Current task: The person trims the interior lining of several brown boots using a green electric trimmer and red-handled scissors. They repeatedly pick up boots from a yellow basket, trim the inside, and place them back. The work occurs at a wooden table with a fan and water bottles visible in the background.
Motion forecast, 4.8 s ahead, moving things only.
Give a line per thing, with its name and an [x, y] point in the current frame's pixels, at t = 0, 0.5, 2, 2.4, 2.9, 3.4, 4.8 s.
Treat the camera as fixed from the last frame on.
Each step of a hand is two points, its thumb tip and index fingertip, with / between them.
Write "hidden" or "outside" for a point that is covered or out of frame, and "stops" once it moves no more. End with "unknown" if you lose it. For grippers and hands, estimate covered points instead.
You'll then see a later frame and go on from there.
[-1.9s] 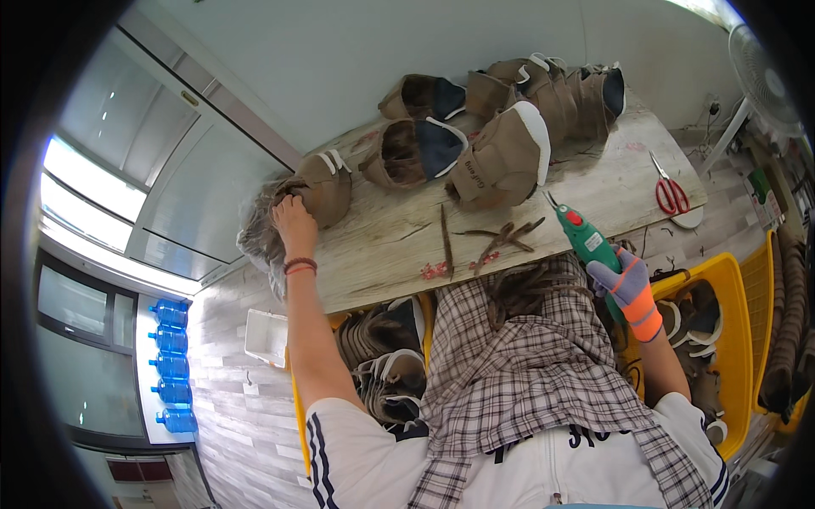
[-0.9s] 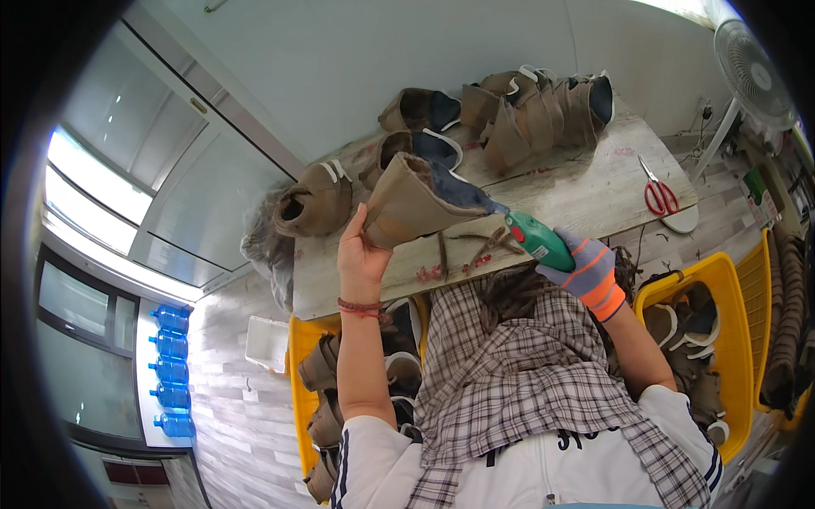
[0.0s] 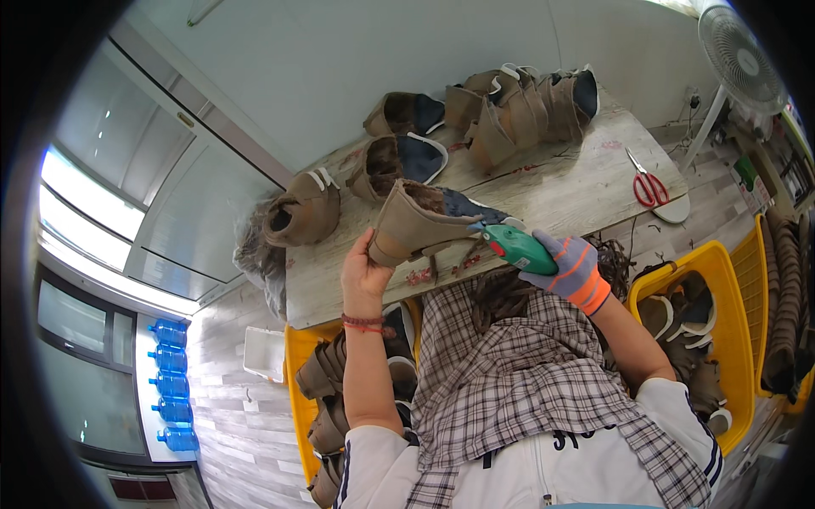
green electric trimmer: [516, 247] [495, 241] [484, 202] [519, 194] [559, 221] [554, 232] [504, 245]
brown boot with white trim: [420, 221] [405, 206] [406, 206] [364, 245] [337, 267] stops
brown boot with white trim: [395, 163] [395, 163] [395, 163] [395, 163] [395, 163] [422, 152] [411, 224]
left hand: [367, 231]/[380, 222] [371, 242]/[371, 212] [439, 273]/[439, 259] [385, 318]/[384, 302] [361, 197]/[354, 182] [390, 180]/[391, 189] [356, 231]/[368, 220]
right hand: [526, 274]/[539, 232] [505, 274]/[513, 229] [490, 229]/[500, 219] [522, 215]/[532, 213] [562, 244]/[568, 242] [556, 253]/[565, 247] [513, 272]/[524, 227]

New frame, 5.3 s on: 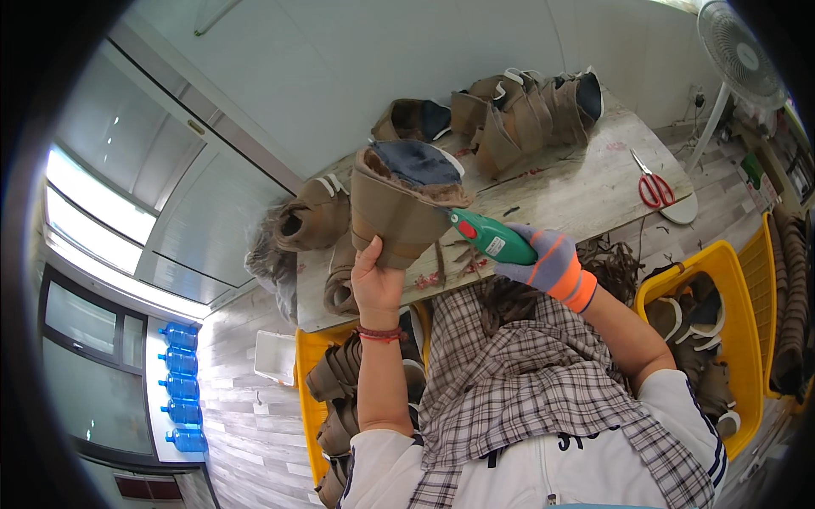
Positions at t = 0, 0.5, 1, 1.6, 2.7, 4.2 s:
green electric trimmer: [492, 239] [481, 219] [485, 199] [526, 198] [535, 222] [501, 212]
brown boot with white trim: [402, 204] [403, 199] [413, 191] [384, 173] [357, 175] [357, 175]
brown boot with white trim: [502, 140] [502, 140] [502, 140] [502, 140] [408, 181] [427, 187]
left hand: [374, 241]/[371, 214] [408, 245]/[406, 225] [435, 260]/[433, 245] [401, 230]/[388, 214] [353, 182]/[364, 175] [418, 230]/[411, 204]
right hand: [498, 272]/[506, 227] [486, 255]/[499, 219] [491, 225]/[500, 219] [529, 220]/[538, 216] [541, 247]/[556, 210] [504, 245]/[516, 218]

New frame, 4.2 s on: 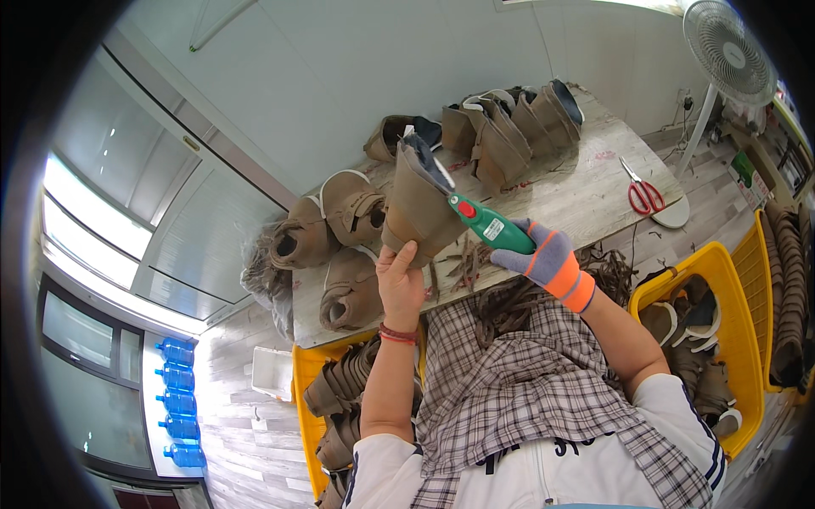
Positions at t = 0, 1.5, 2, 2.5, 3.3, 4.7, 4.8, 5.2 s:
green electric trimmer: [490, 227] [527, 250] [513, 252] [553, 237] [584, 237] [512, 250] [510, 250] [499, 236]
brown boot with white trim: [418, 204] [403, 225] [412, 229] [376, 179] [340, 185] stops
brown boot with white trim: [499, 153] [499, 153] [499, 153] [499, 153] [501, 140] [426, 219] [426, 219] [422, 197]
left hand: [410, 246]/[403, 221] [347, 239]/[359, 226] [362, 237]/[376, 226] [361, 237]/[357, 232] [498, 184]/[495, 183] [375, 224]/[388, 212] [377, 224]/[390, 211] [389, 235]/[390, 208]
right hand: [495, 259]/[506, 231] [539, 274]/[548, 234] [524, 280]/[531, 236] [554, 265]/[566, 232] [581, 259]/[595, 242] [519, 277]/[533, 236] [518, 277]/[531, 236] [504, 269]/[515, 229]

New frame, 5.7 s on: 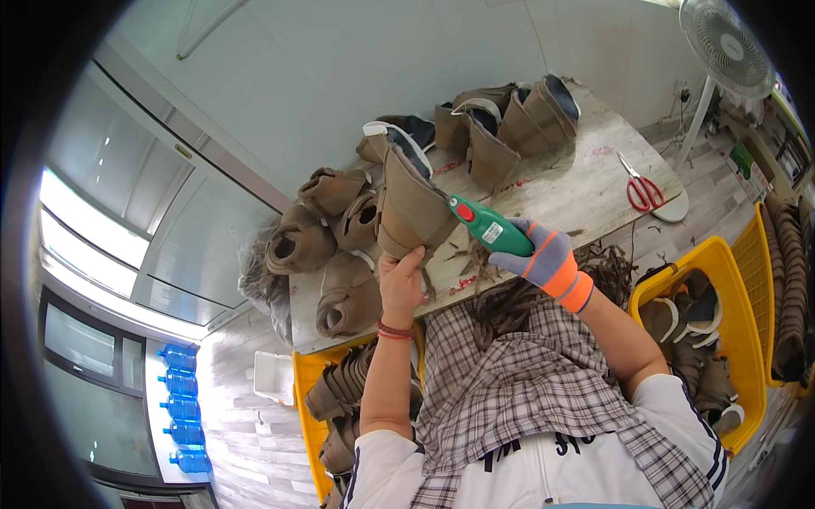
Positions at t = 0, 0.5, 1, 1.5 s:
green electric trimmer: [489, 228] [497, 218] [505, 203] [567, 214]
brown boot with white trim: [411, 197] [423, 193] [448, 212] [341, 175]
left hand: [417, 249]/[415, 230] [445, 261]/[443, 246] [456, 290]/[457, 272] [328, 217]/[322, 192]
right hand: [492, 262]/[505, 225] [500, 248]/[514, 233] [509, 230]/[516, 225] [564, 237]/[571, 229]

